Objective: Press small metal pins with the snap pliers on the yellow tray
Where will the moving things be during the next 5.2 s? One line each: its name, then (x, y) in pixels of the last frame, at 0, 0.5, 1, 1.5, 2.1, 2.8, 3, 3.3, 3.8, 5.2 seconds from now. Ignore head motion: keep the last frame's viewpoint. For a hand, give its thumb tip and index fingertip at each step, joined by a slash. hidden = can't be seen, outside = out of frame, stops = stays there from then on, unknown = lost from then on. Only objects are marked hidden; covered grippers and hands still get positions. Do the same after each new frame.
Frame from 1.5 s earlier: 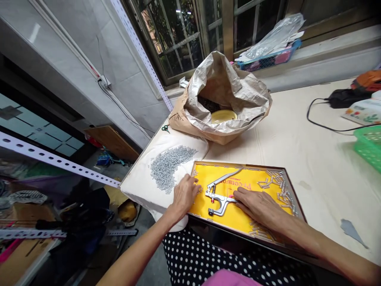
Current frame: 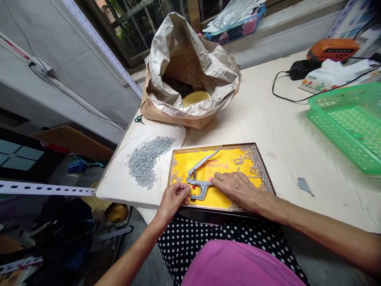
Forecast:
silver snap pliers: (201, 182) (201, 183) (201, 184) (201, 184) (200, 183) (212, 180) (212, 179) (210, 180) (198, 178) (209, 177)
left hand: (193, 187)/(189, 189) (197, 190)/(192, 193) (195, 192)/(191, 197) (195, 193)/(189, 201) (195, 193)/(189, 201) (210, 187)/(208, 166) (210, 184)/(208, 179) (210, 185)/(211, 174) (171, 185)/(173, 185) (157, 158)/(157, 161)
right hand: (220, 187)/(215, 189) (221, 188)/(215, 190) (220, 189)/(214, 189) (214, 196)/(206, 174) (212, 188)/(208, 167) (220, 187)/(217, 171) (219, 180)/(218, 181) (216, 184)/(214, 171) (211, 182)/(213, 185) (222, 182)/(227, 186)

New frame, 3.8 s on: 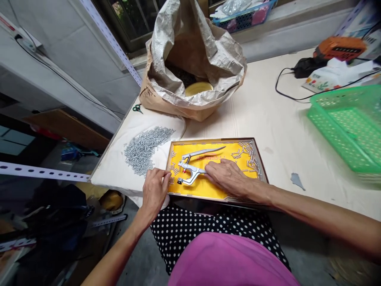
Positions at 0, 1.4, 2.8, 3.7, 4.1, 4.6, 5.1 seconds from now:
silver snap pliers: (195, 169) (206, 169) (200, 171) (199, 175) (199, 175) (207, 171) (206, 165)
left hand: (168, 174)/(169, 175) (155, 148)/(155, 151) (193, 179)/(191, 182) (196, 183)/(189, 189) (194, 182)/(188, 189) (209, 175)/(209, 158) (207, 169)/(207, 160)
right hand: (208, 173)/(209, 177) (218, 174)/(223, 178) (215, 176)/(211, 178) (210, 179)/(210, 175) (211, 179)/(209, 158) (211, 172)/(208, 163) (212, 165)/(210, 162)

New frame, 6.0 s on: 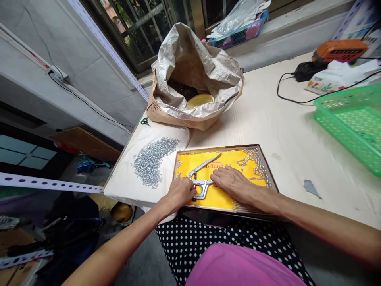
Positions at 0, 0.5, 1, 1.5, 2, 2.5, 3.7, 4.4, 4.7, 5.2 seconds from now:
silver snap pliers: (203, 181) (214, 177) (212, 180) (212, 180) (212, 179) (210, 180) (207, 180) (207, 180) (207, 180) (213, 177)
left hand: (193, 190)/(191, 196) (184, 169)/(186, 169) (162, 156)/(161, 154) (160, 154)/(162, 156) (189, 185)/(192, 184) (199, 186)/(195, 190) (206, 191)/(199, 193) (207, 192)/(199, 194) (205, 192)/(200, 198) (212, 183)/(213, 165)
right hand: (215, 180)/(215, 185) (228, 179)/(231, 184) (223, 182)/(228, 186) (224, 182)/(226, 185) (224, 183)/(225, 184) (223, 184)/(222, 187) (218, 180)/(219, 183) (217, 185)/(212, 162) (216, 184)/(215, 167) (219, 181)/(215, 169)

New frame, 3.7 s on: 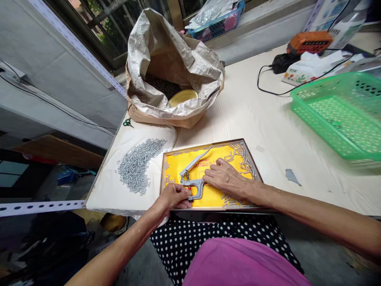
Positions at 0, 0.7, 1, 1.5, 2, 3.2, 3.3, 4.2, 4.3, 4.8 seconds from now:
small metal pin: hidden hidden hidden hidden hidden hidden hidden hidden (153, 157) (166, 169)
left hand: (196, 193)/(189, 195) (197, 193)/(189, 196) (195, 194)/(190, 201) (202, 183)/(201, 165) (201, 181)/(201, 171) (171, 173)/(172, 175) (162, 167)/(162, 169) (144, 152)/(147, 153) (152, 158)/(154, 161) (177, 183)/(176, 185)
right hand: (207, 179)/(208, 182) (206, 185)/(200, 162) (206, 184)/(204, 166) (209, 181)/(203, 168) (204, 179)/(203, 169) (207, 184)/(211, 186) (207, 184)/(210, 186) (207, 184)/(211, 185) stops

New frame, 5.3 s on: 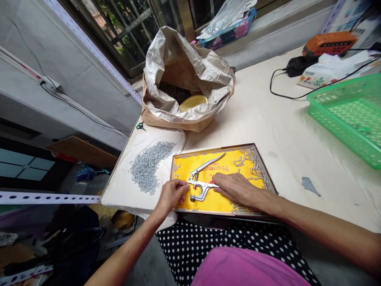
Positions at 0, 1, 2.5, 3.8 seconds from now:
small metal pin: (189, 184) (194, 194) hidden hidden
left hand: (188, 186)/(188, 188) (196, 193)/(193, 196) (210, 193)/(209, 171) (230, 207)/(227, 205)
right hand: (216, 187)/(217, 186) (219, 189)/(217, 192) (217, 187)/(212, 173) (218, 166)/(219, 169)

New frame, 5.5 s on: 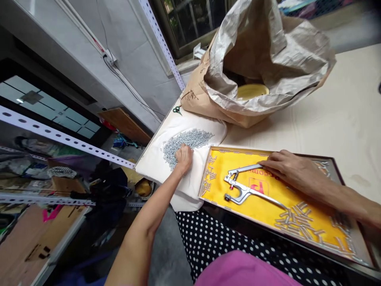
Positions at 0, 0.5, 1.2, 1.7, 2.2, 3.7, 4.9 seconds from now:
small metal pin: hidden hidden (226, 180) (229, 190) (231, 192) hidden hidden
left hand: (192, 150)/(190, 152) (191, 152)/(192, 153) (231, 184)/(223, 183) (235, 191)/(227, 191) (237, 194)/(230, 195) (243, 192)/(240, 178) (226, 188)/(220, 193)

